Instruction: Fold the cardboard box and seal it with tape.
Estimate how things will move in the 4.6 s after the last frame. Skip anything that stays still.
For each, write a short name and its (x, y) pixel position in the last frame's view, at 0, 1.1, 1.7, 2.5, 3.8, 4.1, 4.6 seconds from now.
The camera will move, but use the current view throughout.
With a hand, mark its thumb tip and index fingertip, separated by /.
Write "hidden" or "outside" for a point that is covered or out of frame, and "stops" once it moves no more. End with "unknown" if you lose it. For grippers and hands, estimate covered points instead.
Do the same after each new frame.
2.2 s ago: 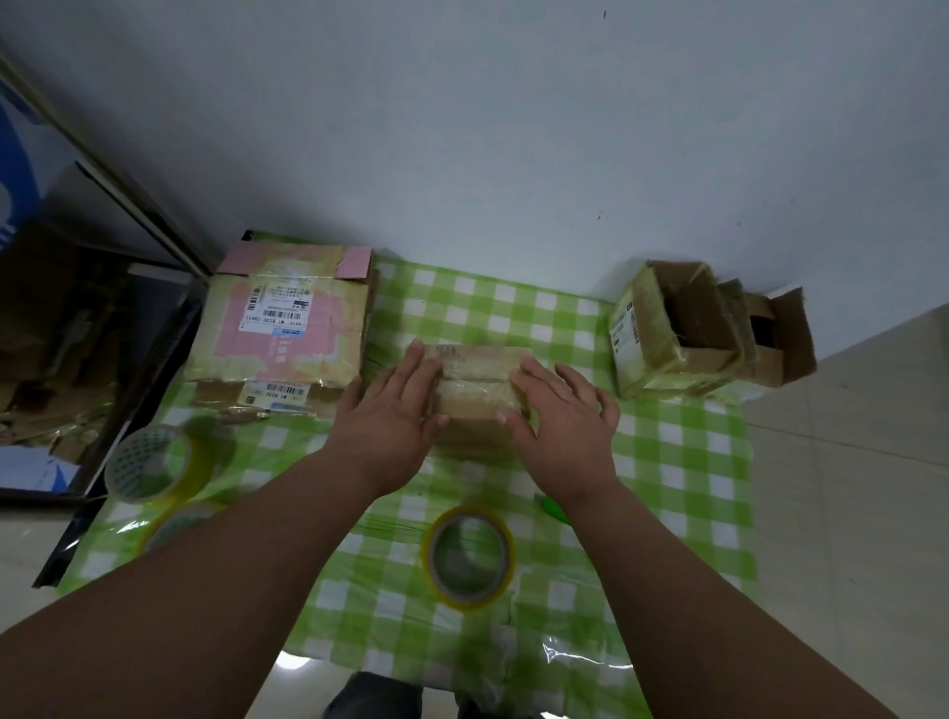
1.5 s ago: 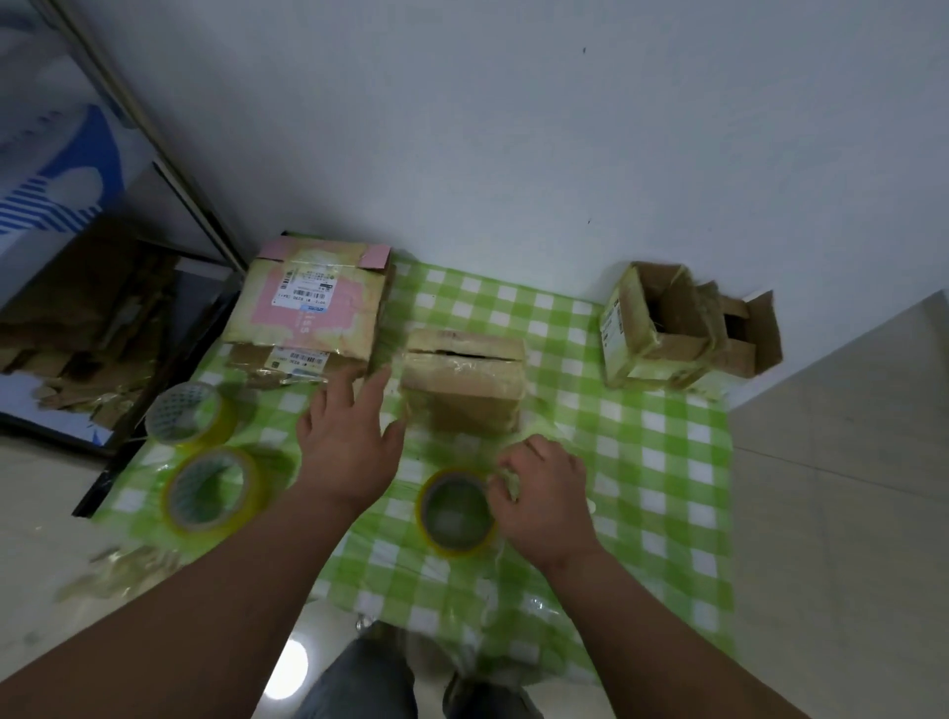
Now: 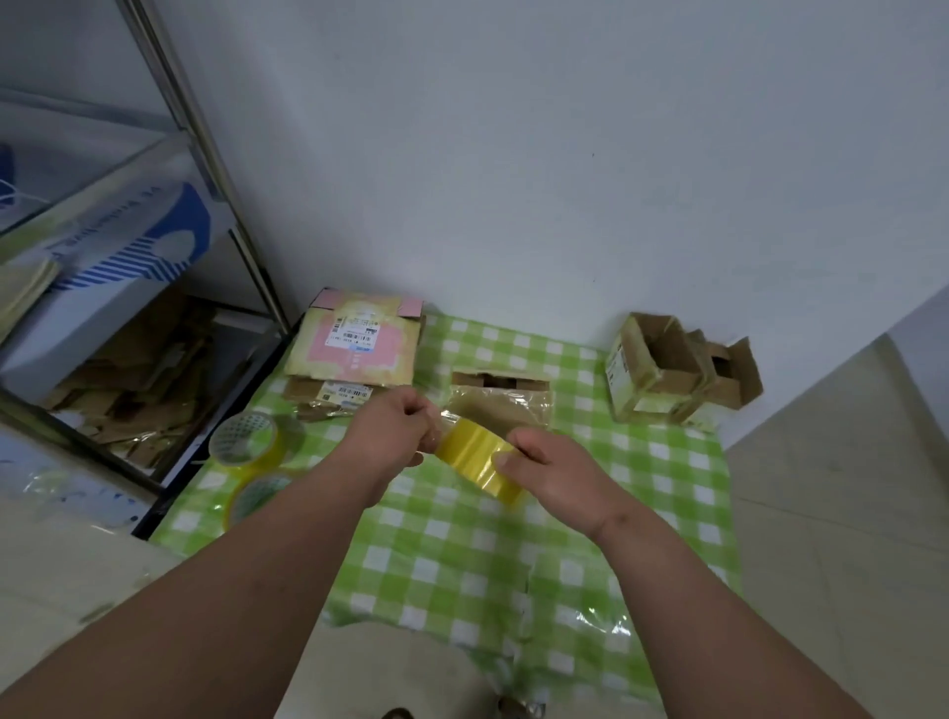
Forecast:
yellow tape roll: (482, 457) (590, 382) (588, 394) (585, 405) (606, 373) (598, 380) (592, 403)
left hand: (426, 414)/(433, 419) (421, 365)/(429, 367) (432, 355)/(440, 359) (440, 340)/(447, 348) (447, 353)/(455, 360) (451, 356)/(455, 358) (450, 379)/(457, 373)
right hand: (492, 455)/(501, 475) (577, 344)/(586, 365) (566, 361)/(588, 376) (561, 373)/(581, 386) (581, 349)/(606, 355) (576, 353)/(592, 364) (568, 377)/(582, 385)

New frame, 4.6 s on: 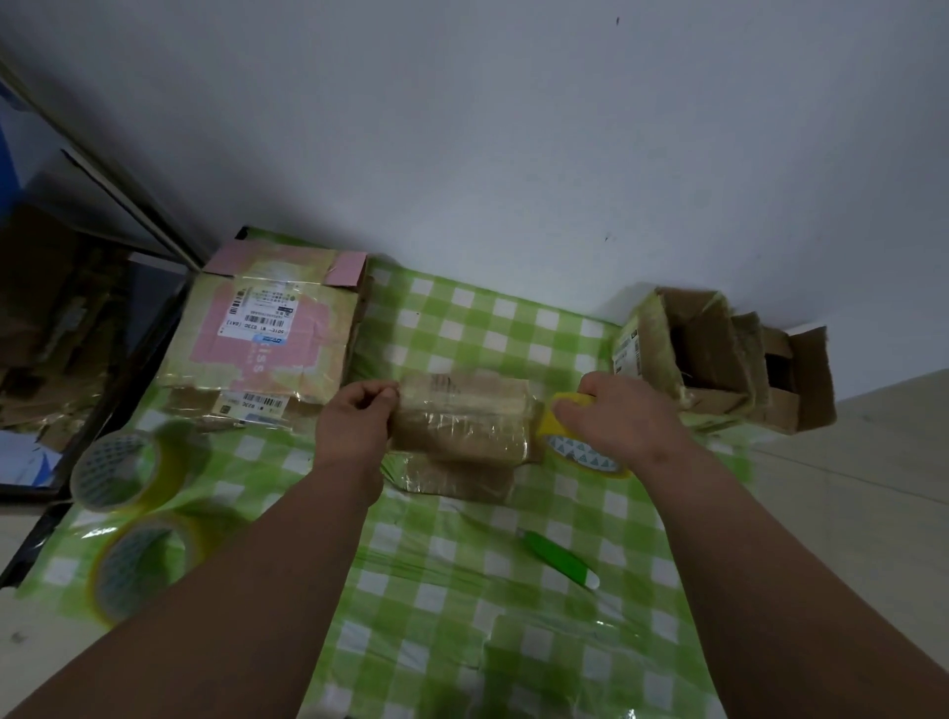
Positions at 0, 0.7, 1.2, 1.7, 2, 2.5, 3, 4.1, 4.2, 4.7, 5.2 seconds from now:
small brown cardboard box: (463, 430) (463, 430) (463, 430) (463, 430) (468, 429) (461, 424) (477, 423) (472, 426) (468, 427) (468, 407) (458, 440)
yellow tape roll: (584, 437) (576, 433) (577, 434) (562, 430) (547, 418) (576, 416) (576, 416) (558, 420) (562, 423) (547, 487) (507, 585)
left hand: (389, 390)/(395, 387) (387, 386)/(390, 393) (390, 391)/(397, 394) (393, 396)/(394, 389) (398, 397)/(399, 403) (421, 412)/(416, 347) (465, 427)/(435, 364) (471, 432)/(402, 356) (468, 429)/(384, 365) (441, 366)/(413, 323) (485, 496)/(457, 417)
right hand: (554, 395)/(574, 402) (550, 389)/(572, 400) (553, 391)/(572, 400) (555, 395)/(564, 416) (554, 430)/(529, 400) (459, 459)/(479, 394) (498, 462)/(518, 394) (529, 460)/(556, 363) (548, 457)/(570, 374) (514, 474)/(540, 437) (486, 557)/(488, 537)

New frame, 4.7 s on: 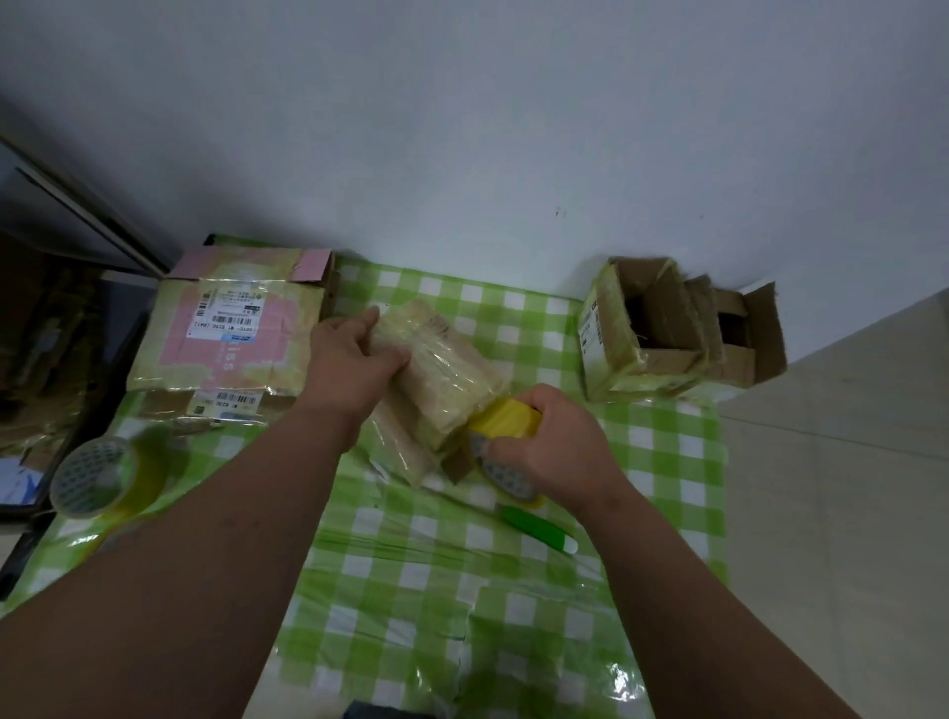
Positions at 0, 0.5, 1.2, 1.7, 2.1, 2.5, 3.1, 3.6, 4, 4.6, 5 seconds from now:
small brown cardboard box: (434, 385) (426, 417) (428, 427) stops
yellow tape roll: (504, 448) (470, 542) (455, 568) (445, 608) (447, 586) (465, 586) (462, 568) (463, 572) (464, 585) stops
green utility knife: (537, 528) (537, 528) (537, 528) (537, 528) (537, 528) (537, 528) (520, 524) (518, 504) (466, 505) (460, 507) (451, 508)
left hand: (404, 347)/(375, 308) (455, 469)/(424, 396) (443, 471)/(435, 399) (447, 495)/(431, 408) (465, 487)/(435, 414) (431, 481)/(428, 404) (432, 513)/(411, 507) (443, 531)/(443, 500) (449, 520)/(444, 507) (459, 518)/(448, 508) (446, 510)/(440, 516)
right hand: (478, 442)/(502, 406) (456, 523)/(456, 503) (445, 552)/(448, 540) (456, 577)/(446, 572) (454, 560)/(449, 555) (477, 564)/(461, 556) (526, 533)/(524, 509) (510, 510)/(515, 510) (463, 508)/(464, 500) (462, 504)/(459, 496) (457, 505)/(452, 497)

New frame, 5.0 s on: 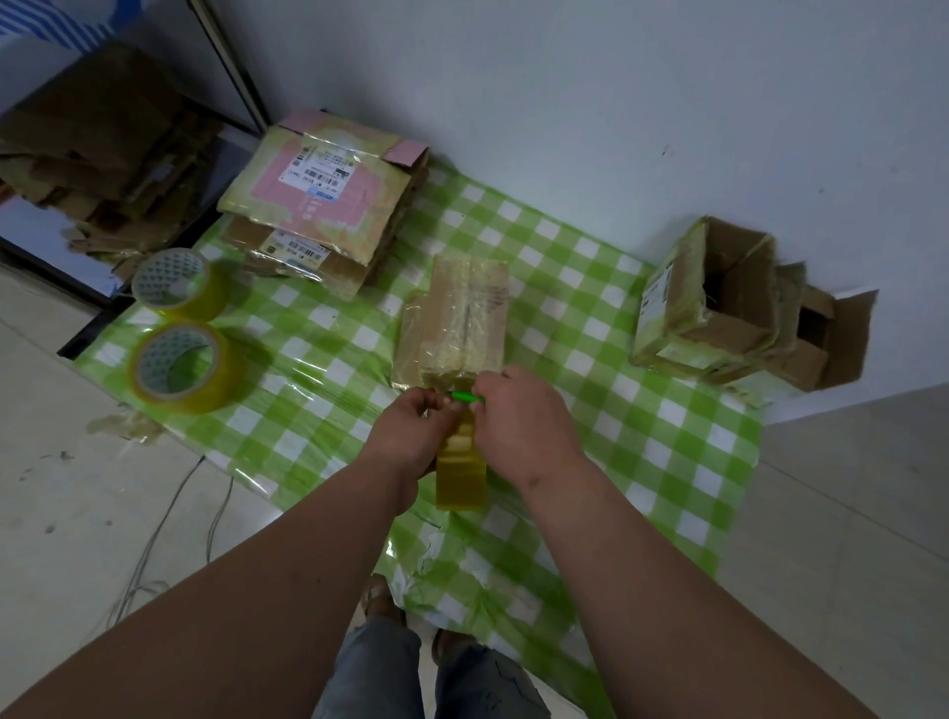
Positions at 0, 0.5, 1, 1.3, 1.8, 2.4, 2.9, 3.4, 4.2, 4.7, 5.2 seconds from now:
small brown cardboard box: (460, 322) (460, 322) (460, 322) (460, 322) (476, 321) stops
yellow tape roll: (461, 465) (454, 461) (446, 463) (456, 469) (439, 465) (441, 453) (478, 432) (530, 475) (599, 398) (586, 373) (572, 383)
green utility knife: (469, 397) (475, 393) (527, 431) (516, 433) (520, 440) (525, 448) stops
left hand: (463, 403)/(455, 406) (460, 400)/(452, 405) (443, 401)/(432, 408) (451, 403)/(447, 409) (443, 393)/(443, 400) (441, 382)/(440, 390) (448, 361)/(447, 374) (450, 347)/(445, 349) (431, 350)/(425, 343) (432, 353)/(424, 353) (428, 368)/(422, 372)
right hand: (475, 397)/(472, 391) (485, 396)/(484, 395) (532, 437)/(531, 427) (511, 429)/(511, 406) (482, 379)/(524, 324) (495, 396)/(507, 396) (476, 438)/(475, 446) (519, 419)/(557, 463) (571, 350)/(598, 378) (551, 328)/(569, 346) (544, 343)/(557, 360)

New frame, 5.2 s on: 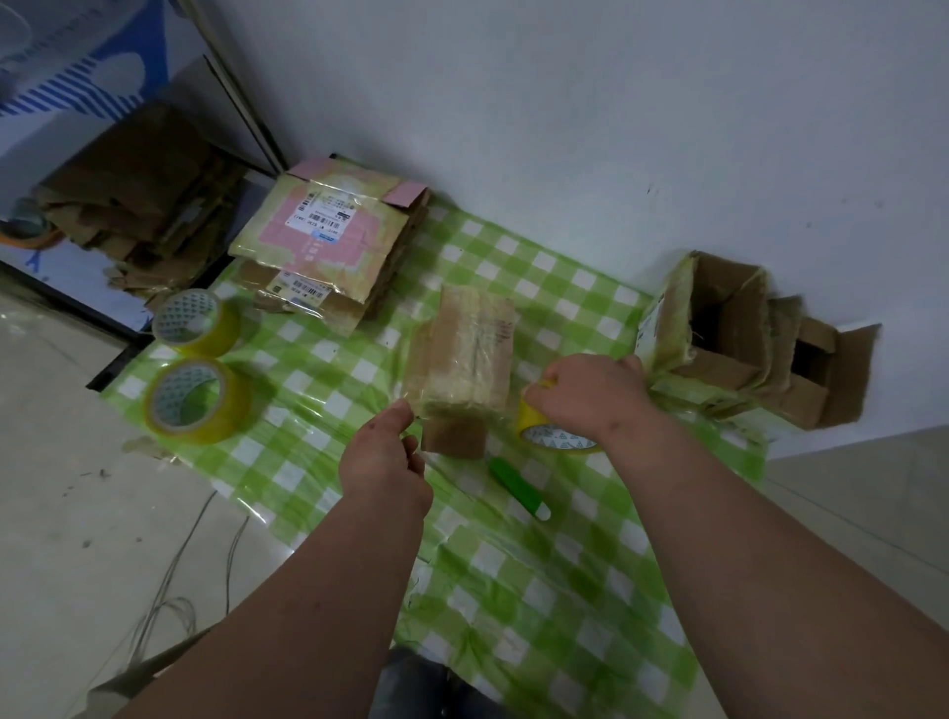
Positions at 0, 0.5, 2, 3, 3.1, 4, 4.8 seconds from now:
small brown cardboard box: (464, 360) (464, 360) (447, 357) (446, 356) (448, 357) (478, 380) (476, 386)
yellow tape roll: (559, 420) (523, 413) (494, 403) (497, 403) (496, 407) (428, 476) (422, 534)
left hand: (415, 406)/(409, 409) (410, 395)/(394, 434) (412, 399)/(410, 377) (411, 396)/(409, 380) (406, 393)/(412, 374) (442, 423)/(438, 344) (436, 411)/(445, 349)
right hand: (530, 380)/(545, 395) (515, 381)/(529, 404) (468, 406)/(487, 383) (465, 406)/(490, 384) (469, 407)/(488, 394) (429, 471)/(452, 446) (438, 499)/(433, 536)

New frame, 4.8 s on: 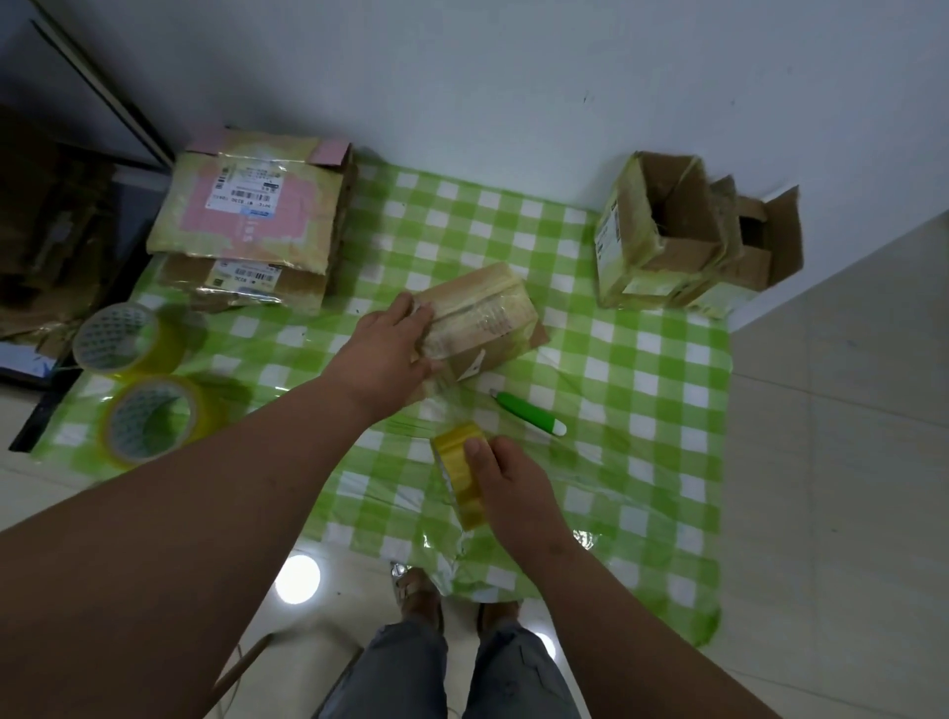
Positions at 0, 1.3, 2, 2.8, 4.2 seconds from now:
green utility knife: (529, 412) (520, 407) (462, 395) (452, 398) hidden
left hand: (437, 361)/(427, 299) (441, 417)/(435, 411) (439, 413)/(436, 413) (448, 411)/(442, 413) (421, 402)/(409, 399)
right hand: (470, 439)/(475, 475) (534, 413)/(531, 405) (452, 398)/(454, 395) (444, 392)/(453, 394) (448, 402)/(450, 417)

